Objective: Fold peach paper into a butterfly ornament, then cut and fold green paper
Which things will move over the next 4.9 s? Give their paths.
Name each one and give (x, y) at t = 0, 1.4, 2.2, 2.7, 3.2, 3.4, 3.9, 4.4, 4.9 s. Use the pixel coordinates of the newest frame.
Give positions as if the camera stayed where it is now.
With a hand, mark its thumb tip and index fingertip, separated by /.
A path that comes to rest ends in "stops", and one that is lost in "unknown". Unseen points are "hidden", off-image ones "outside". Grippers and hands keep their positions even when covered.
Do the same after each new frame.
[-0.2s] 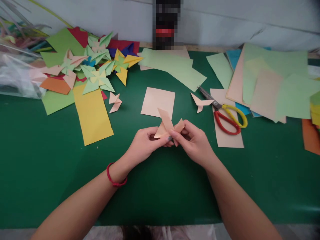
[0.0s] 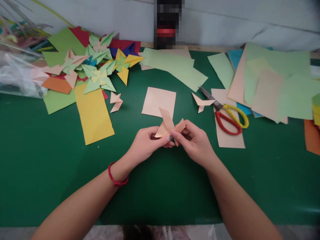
left hand: (174, 136)/(173, 136) (170, 132)/(170, 134) (166, 128)/(171, 133) (167, 128)/(168, 137) (168, 127)/(169, 137) (168, 128)/(168, 138) (167, 128)/(167, 139) (167, 128)/(166, 139) (171, 133)/(170, 135)
right hand: (172, 134)/(177, 138) (174, 131)/(178, 136) (173, 131)/(179, 132) (171, 132)/(175, 135) (170, 131)/(174, 131) (170, 131)/(173, 135) (170, 131)/(174, 136) stops

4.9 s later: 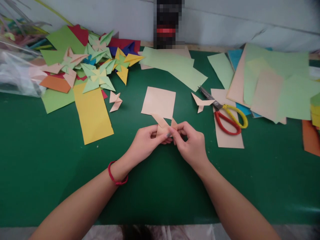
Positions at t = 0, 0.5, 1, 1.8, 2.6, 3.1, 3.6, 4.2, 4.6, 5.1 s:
folded peach origami piece: (166, 128) (166, 128) (168, 128) (172, 125) (168, 127) (168, 127) (168, 128) (174, 136) (174, 142) (169, 131)
left hand: (171, 133)/(170, 135) (170, 133)/(170, 135) (172, 135)/(172, 135) (166, 128)/(168, 139) (170, 132)/(168, 137) (170, 133)/(169, 138) (171, 132)/(169, 138) (169, 139)/(176, 133) (172, 140)/(172, 139) (167, 130)/(166, 129)
right hand: (171, 130)/(175, 136) (169, 131)/(175, 137) (171, 130)/(178, 138) (175, 128)/(182, 137) (166, 134)/(175, 139) (168, 133)/(177, 140) (172, 133)/(177, 138) (180, 133)/(177, 132) (179, 136)/(173, 138) (178, 139)/(172, 135)

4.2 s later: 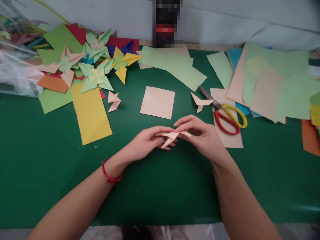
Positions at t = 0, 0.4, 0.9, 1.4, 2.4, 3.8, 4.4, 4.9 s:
folded peach origami piece: (173, 137) (173, 142) (168, 131) (170, 137) (170, 129) (177, 123) (177, 122) (174, 124)
left hand: (168, 139)/(176, 133) (171, 141)/(171, 139) (166, 130)/(165, 129) (167, 131)/(167, 136) (168, 131)/(168, 131) (171, 133)/(168, 134) (167, 131)/(168, 134) (171, 136)/(169, 129)
right hand: (179, 133)/(176, 132) (178, 136)/(172, 138) (178, 139)/(171, 136) (176, 143)/(168, 143) (174, 130)/(177, 128) (182, 124)/(189, 124) (180, 124)/(188, 124) (179, 125)/(186, 126)

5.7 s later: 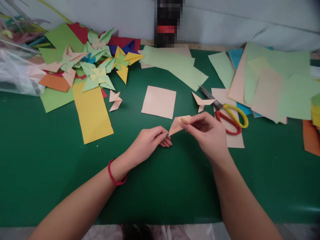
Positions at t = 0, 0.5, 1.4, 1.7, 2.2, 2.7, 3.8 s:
folded peach origami piece: (179, 124) (178, 125) (173, 126) (174, 125) (174, 125) (175, 127) (173, 129)
right hand: (183, 125)/(189, 124) (183, 125)/(187, 124) (176, 128)/(182, 128) (177, 127)/(184, 115) (174, 131)/(173, 123) (173, 129)/(178, 132) (173, 129)/(181, 135)

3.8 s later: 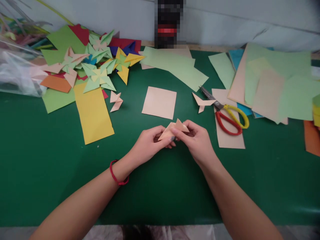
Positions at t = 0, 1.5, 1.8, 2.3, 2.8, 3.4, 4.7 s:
folded peach origami piece: (174, 130) (179, 125) (178, 125) (177, 128) (175, 130) (173, 132) (177, 127)
left hand: (173, 137)/(173, 138) (167, 126)/(167, 135) (165, 125)/(168, 134) (167, 128)/(168, 135) (167, 128)/(166, 135) (169, 129)/(167, 137) (169, 128)/(171, 135)
right hand: (173, 130)/(182, 135) (178, 124)/(184, 132) (178, 125)/(184, 131) (174, 128)/(180, 134) (173, 129)/(181, 135) (170, 131)/(179, 137) (176, 125)/(182, 133)

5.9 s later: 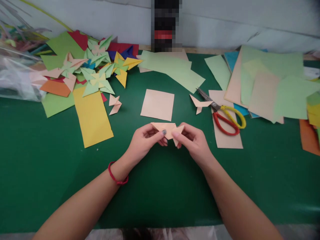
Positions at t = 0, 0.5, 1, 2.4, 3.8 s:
left hand: (167, 132)/(166, 133) (165, 130)/(161, 142) (167, 131)/(166, 136) (166, 132)/(163, 127) (164, 131)/(154, 144)
right hand: (173, 132)/(178, 141) (167, 135)/(174, 144) (169, 135)/(172, 142) (177, 128)/(173, 123) (177, 126)/(179, 130)

